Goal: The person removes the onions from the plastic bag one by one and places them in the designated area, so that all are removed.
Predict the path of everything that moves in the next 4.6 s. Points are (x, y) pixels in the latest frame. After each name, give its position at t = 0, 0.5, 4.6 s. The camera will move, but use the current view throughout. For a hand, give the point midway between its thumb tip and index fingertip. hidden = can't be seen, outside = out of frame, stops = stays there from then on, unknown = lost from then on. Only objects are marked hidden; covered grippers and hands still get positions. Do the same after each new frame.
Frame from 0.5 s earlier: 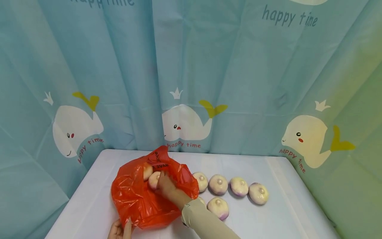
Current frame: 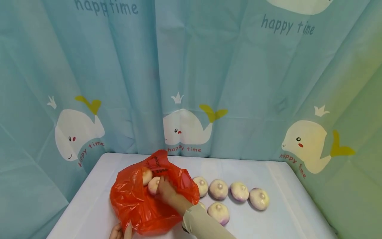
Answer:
white and purple onion: (156, 186) (155, 187) (174, 199)
right hand: (158, 188) (156, 190) (176, 200)

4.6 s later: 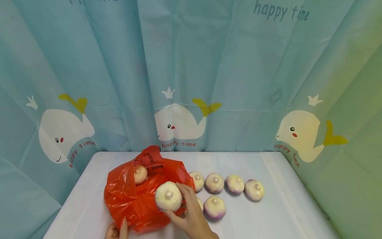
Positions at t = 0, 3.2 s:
white and purple onion: (168, 197) (242, 205)
left hand: (122, 220) (112, 221)
right hand: (170, 199) (244, 206)

